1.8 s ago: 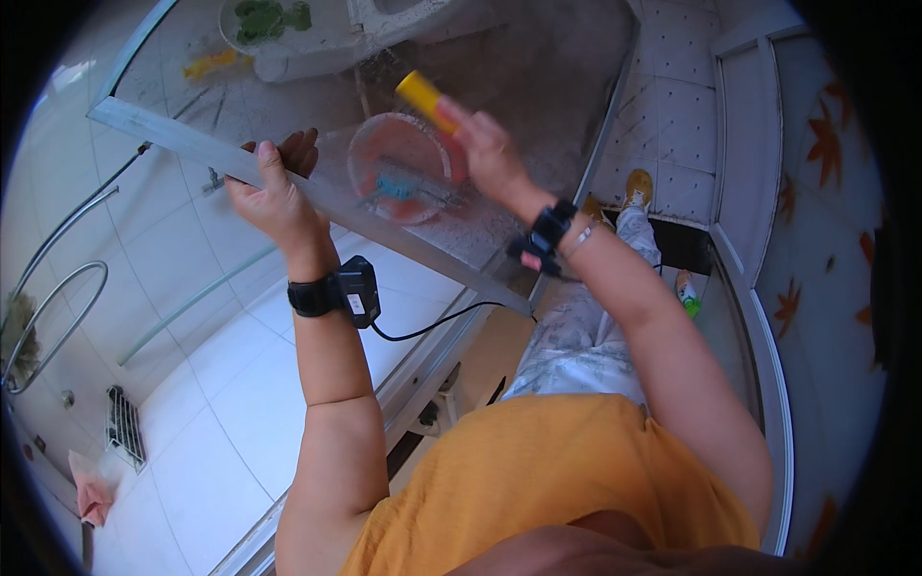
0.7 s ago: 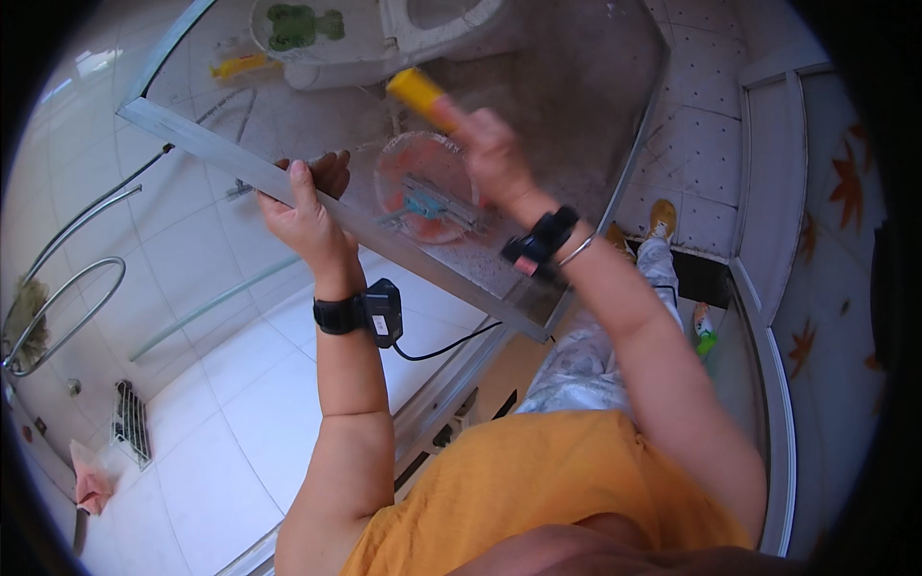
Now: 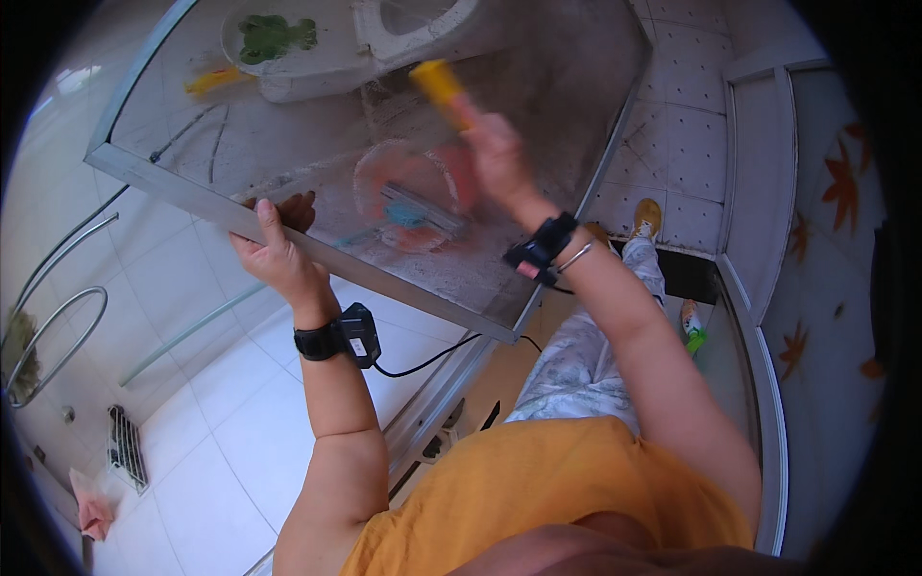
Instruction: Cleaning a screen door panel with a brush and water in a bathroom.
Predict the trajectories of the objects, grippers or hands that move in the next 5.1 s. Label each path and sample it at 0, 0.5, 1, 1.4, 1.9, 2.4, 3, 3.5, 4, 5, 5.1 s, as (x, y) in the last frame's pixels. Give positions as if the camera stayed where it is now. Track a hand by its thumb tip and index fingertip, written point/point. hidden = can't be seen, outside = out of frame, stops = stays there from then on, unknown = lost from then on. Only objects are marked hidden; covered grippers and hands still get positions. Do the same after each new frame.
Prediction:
metal-framed screen panel: (403, 138) (394, 126) (370, 115) (364, 108) (348, 106) (372, 119) (411, 155) (416, 181) (414, 213) (474, 232) (473, 232)
yellow and red scrub brush: (454, 104) (442, 66) (368, 78) (396, 49) (290, 85) (388, 107) (437, 200) (458, 214) (487, 231) (609, 243) (610, 243)
left hand: (263, 198)/(258, 197) (258, 195)/(252, 194) (257, 191)/(251, 191) (256, 189)/(252, 189) (260, 192)/(255, 192) (260, 200)/(252, 199) (272, 203)/(268, 203) (272, 207)/(275, 200) (273, 226)/(280, 220) (414, 289)/(372, 264) (408, 289)/(365, 265)
right hand: (469, 132)/(454, 100) (431, 112)/(409, 90) (367, 128)/(358, 80) (387, 96)/(385, 54) (323, 108)/(308, 53) (419, 140)/(418, 94) (471, 203)/(473, 170) (493, 227)/(499, 208) (522, 252)/(533, 245) (607, 254)/(608, 255) (606, 256)/(609, 255)

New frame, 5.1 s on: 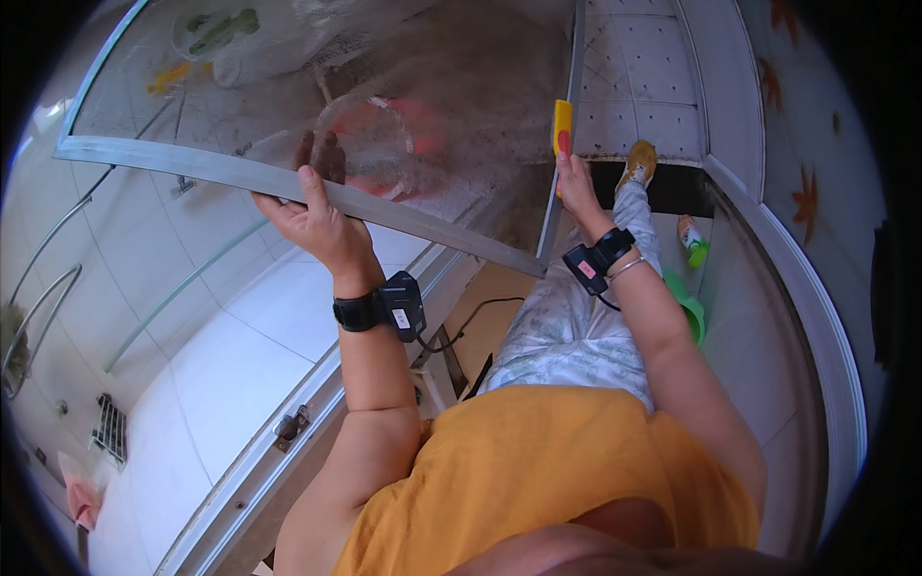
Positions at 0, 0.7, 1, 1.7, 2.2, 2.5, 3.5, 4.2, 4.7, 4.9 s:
metal-framed screen panel: (360, 101) (366, 101) (362, 89) (350, 74) (349, 82) (350, 78) (355, 78) (359, 81) (355, 79) (363, 85)
yellow and red scrub brush: (563, 138) (475, 153) (550, 75) (469, 57) (411, 82) outside (530, 51) (526, 103) (527, 121) (563, 87)
left hand: (299, 166)/(262, 156) (267, 196)/(242, 184) (275, 203)/(245, 191) (272, 200)/(241, 196) (263, 207)/(241, 203) (266, 200)/(244, 198) (267, 196)/(239, 195) (260, 204)/(240, 196) (256, 198)/(236, 190) (259, 193)/(241, 185)
right hand: (560, 152)/(567, 154) (490, 175)/(505, 159) (537, 101)/(546, 109) (504, 56)/(517, 66) (440, 74)/(456, 72) (475, 11)/(487, 23) (529, 61)/(543, 71) (534, 116)/(549, 127) (530, 134)/(543, 149) (558, 93)/(566, 110)

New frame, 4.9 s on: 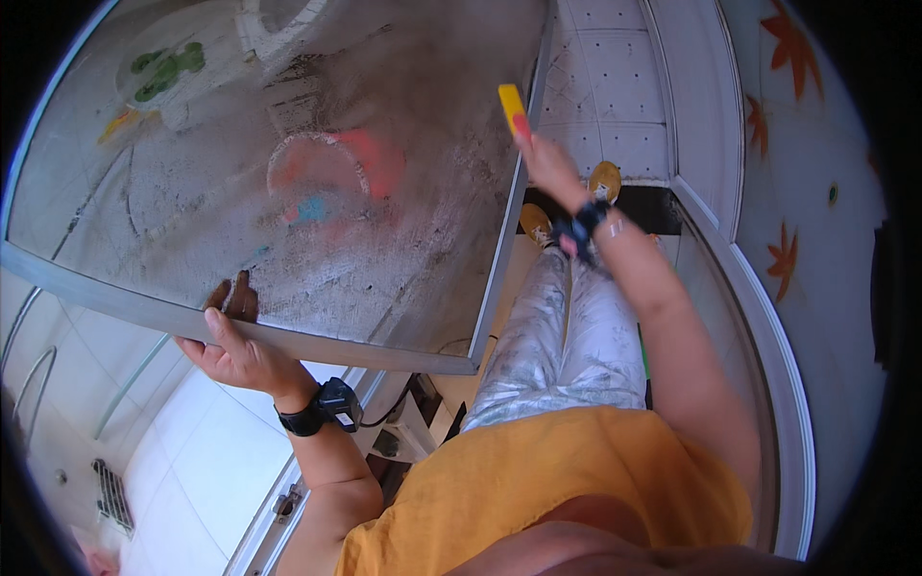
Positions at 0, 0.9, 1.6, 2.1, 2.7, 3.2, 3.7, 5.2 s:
metal-framed screen panel: (295, 166) (301, 194) (308, 186) (337, 125) (349, 116) (343, 112) (353, 104) (343, 89)
yellow and red scrub brush: (519, 121) (463, 224) (544, 132) (549, 63) (545, 83) (490, 127) (459, 166) (555, 119)
left hand: (207, 310)/(188, 298) (221, 323)/(193, 313) (212, 334)/(186, 319) (273, 206)/(243, 204) (319, 176)/(309, 176) (352, 165)/(327, 164) (347, 168)/(329, 167) (344, 165)/(333, 163)
right hand: (513, 129)/(522, 145) (469, 246)/(488, 245) (546, 121)/(539, 138) (549, 69)/(564, 73) (522, 100)/(541, 102) (486, 149)/(502, 156) (488, 181)/(503, 183) (539, 116)/(541, 134)

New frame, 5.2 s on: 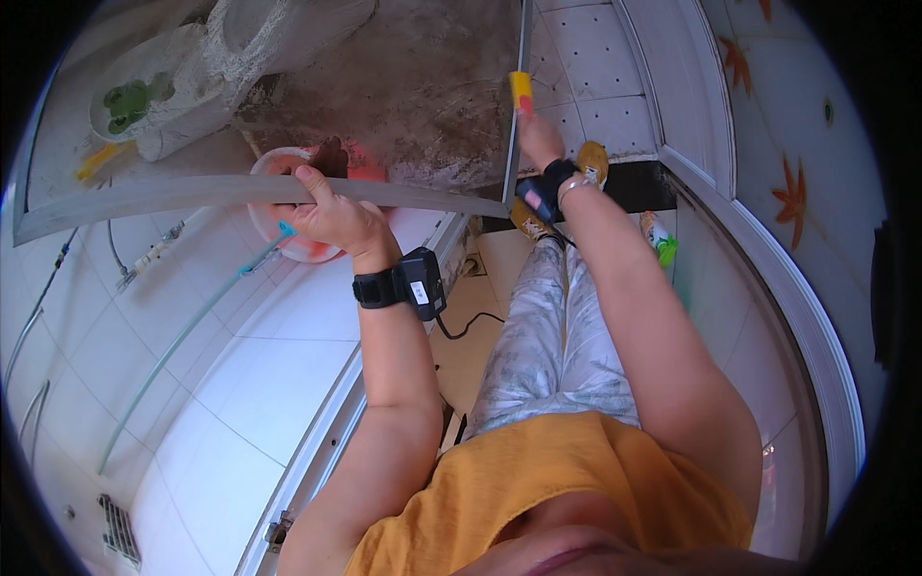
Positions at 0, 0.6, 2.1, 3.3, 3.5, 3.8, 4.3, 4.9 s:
metal-framed screen panel: (295, 89) (266, 121) (276, 120) (277, 130) (264, 136) (270, 142) (266, 155) (268, 142)
yellow and red scrub brush: (523, 104) (407, 82) (411, 151) (478, 172) (431, 191) (421, 196) (360, 202) (460, 177)
left hand: (303, 168)/(293, 168) (288, 195)/(260, 201) (277, 202)/(256, 205) (291, 196)/(270, 198) (279, 209)/(263, 211) (297, 211)/(273, 213) (314, 219)/(288, 218) (307, 209)/(284, 202)
right hand: (506, 102)/(510, 122) (396, 95)/(414, 109) (420, 167)/(440, 168) (471, 186)/(480, 200) (457, 197)/(465, 208) (422, 206)/(431, 219) (390, 213)/(403, 221) (471, 188)/(484, 195)

